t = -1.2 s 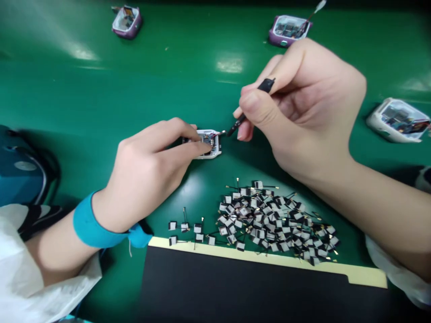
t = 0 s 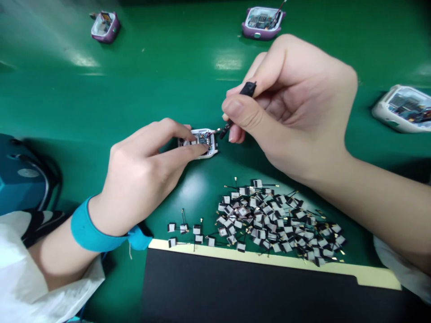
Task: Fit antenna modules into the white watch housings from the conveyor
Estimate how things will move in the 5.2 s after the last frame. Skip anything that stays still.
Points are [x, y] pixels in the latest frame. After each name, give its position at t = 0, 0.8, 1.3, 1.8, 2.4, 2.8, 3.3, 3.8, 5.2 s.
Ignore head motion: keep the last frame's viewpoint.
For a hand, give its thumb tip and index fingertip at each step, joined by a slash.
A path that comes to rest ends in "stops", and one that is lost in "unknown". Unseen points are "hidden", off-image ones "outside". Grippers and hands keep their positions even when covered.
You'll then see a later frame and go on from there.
white watch housing: [200, 144] [199, 144] [199, 145] [197, 146] [186, 146] [189, 148] [183, 144] hidden hidden
black pry tool: [238, 108] [236, 112] [232, 118] [217, 133] [227, 137] [223, 140] [217, 148] hidden hidden
left hand: [196, 154]/[208, 150] [195, 154]/[209, 150] [195, 153]/[209, 151] [197, 153]/[205, 153] [194, 156]/[201, 157] [192, 155]/[200, 154] [186, 154]/[197, 159] unknown
right hand: [226, 101]/[258, 114] [225, 101]/[264, 114] [215, 122]/[257, 127] [200, 152]/[234, 144] [193, 154]/[221, 151] [192, 145]/[216, 159] [188, 152]/[214, 164] unknown

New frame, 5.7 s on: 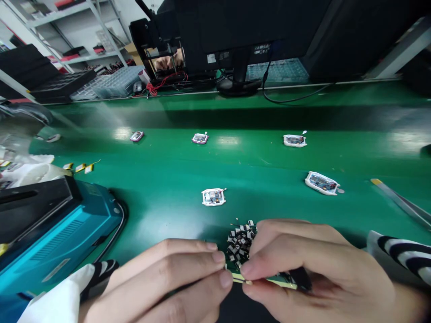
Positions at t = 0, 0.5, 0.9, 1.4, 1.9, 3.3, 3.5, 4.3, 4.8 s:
purple watch housing: [137, 136] [137, 136] [137, 136] [137, 136] [137, 136] hidden [109, 149] [148, 184] [148, 184]
purple watch housing: [200, 138] [200, 138] [200, 138] [200, 138] [200, 138] [200, 138] [200, 138] [193, 155] [243, 173]
black pry tool: [296, 276] [287, 263] [230, 188] [232, 188] [231, 188] hidden hidden hidden hidden
right hand: [247, 283]/[249, 288] [242, 251]/[244, 255] [222, 210]/[216, 184] [221, 205]/[216, 185] [221, 205]/[217, 186] unknown

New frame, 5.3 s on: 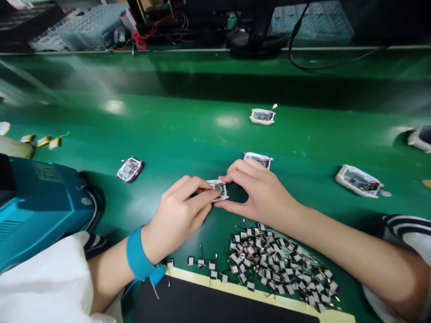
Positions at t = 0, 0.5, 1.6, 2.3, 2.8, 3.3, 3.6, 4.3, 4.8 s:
right hand: [217, 202]/[223, 184] [218, 201]/[226, 185] [217, 200]/[226, 186] [218, 203]/[226, 185] [218, 201]/[225, 184] [218, 202]/[224, 185] [218, 202]/[224, 184] [250, 196]/[237, 186] [230, 188]/[221, 188]

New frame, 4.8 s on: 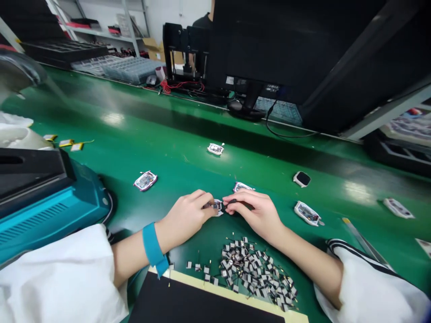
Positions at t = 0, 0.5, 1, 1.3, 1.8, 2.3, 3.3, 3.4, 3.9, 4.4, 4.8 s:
purple watch housing: [145, 180] [145, 180] [145, 180] [145, 180] [145, 180] [145, 180] [145, 180] [145, 180] [145, 180] [215, 179] [235, 199]
white watch housing: [215, 149] [215, 149] [215, 149] [215, 149] [215, 149] [215, 149] [249, 198] [264, 212] [269, 217] [276, 222] [276, 222]
black pry tool: [234, 203] [232, 205] [231, 208] [230, 203] [236, 195] [246, 191] hidden hidden hidden hidden hidden
left hand: [214, 210]/[218, 212] [215, 211]/[216, 212] [214, 210]/[216, 212] [214, 209]/[217, 212] [213, 208]/[220, 211] [216, 205]/[222, 204] [190, 237]/[199, 239] [189, 236]/[196, 238] [159, 240]/[165, 238] [194, 272]/[195, 269] [195, 232]/[202, 227]
right hand: [229, 203]/[223, 202] [224, 207]/[220, 207] [223, 205]/[219, 211] [221, 201]/[220, 209] [236, 192]/[233, 198] [247, 188]/[242, 194] [244, 202]/[242, 191] [264, 223]/[259, 208] [160, 184]/[149, 170] [212, 186]/[213, 175] [236, 213]/[234, 195]

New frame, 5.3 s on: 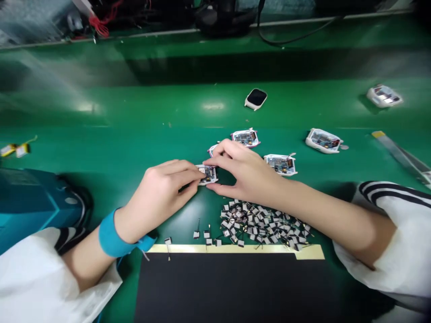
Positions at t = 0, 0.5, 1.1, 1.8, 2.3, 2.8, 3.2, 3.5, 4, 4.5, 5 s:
white watch housing: [205, 174] [209, 173] [208, 172] [209, 172] [209, 172] [209, 174] [207, 175] [208, 174] [208, 175] [206, 174] [215, 192]
black pry tool: hidden hidden hidden hidden hidden [230, 160] [238, 164] [229, 166] [226, 176] [225, 165] hidden
left hand: [201, 180]/[207, 178] [207, 181]/[210, 181] [208, 180]/[211, 181] [210, 181]/[211, 180] [212, 181]/[210, 181] [211, 183]/[211, 182] [205, 182]/[209, 181] [204, 184]/[209, 182] [203, 183]/[202, 186] [201, 187]/[208, 183] [206, 210]/[218, 166]
right hand: [210, 185]/[206, 167] [211, 184]/[208, 168] [209, 185]/[208, 166] [209, 184]/[212, 168] [210, 185]/[215, 173] [224, 167]/[216, 164] [227, 174]/[232, 172] [212, 171]/[219, 174] [210, 177]/[223, 184] [212, 169]/[227, 174] [221, 194]/[224, 186]

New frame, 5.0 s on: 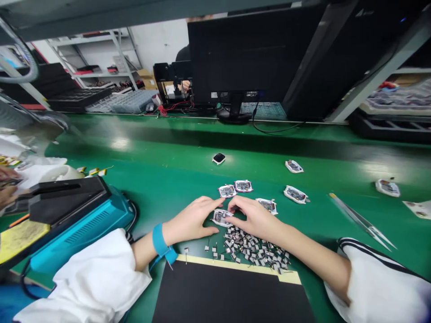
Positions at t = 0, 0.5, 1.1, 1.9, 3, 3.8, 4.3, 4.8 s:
white watch housing: [223, 217] [219, 209] [218, 215] [221, 212] [220, 216] [190, 156] [183, 164] [183, 164]
purple watch housing: [227, 191] [227, 191] [227, 191] [227, 191] [227, 191] [227, 191] [227, 194] [222, 204]
left hand: [216, 227]/[227, 198] [216, 218]/[220, 194] [218, 225]/[220, 195] [221, 221]/[217, 196] [222, 227]/[218, 198] [192, 167]/[184, 152] [229, 233]/[232, 236] [216, 252]/[207, 251]
right hand: [227, 217]/[229, 213] [228, 208]/[222, 211] [221, 211]/[223, 214] [228, 204]/[219, 207] [225, 210]/[221, 212] [239, 189]/[236, 185] [230, 202]/[227, 188] [224, 214]/[224, 199]

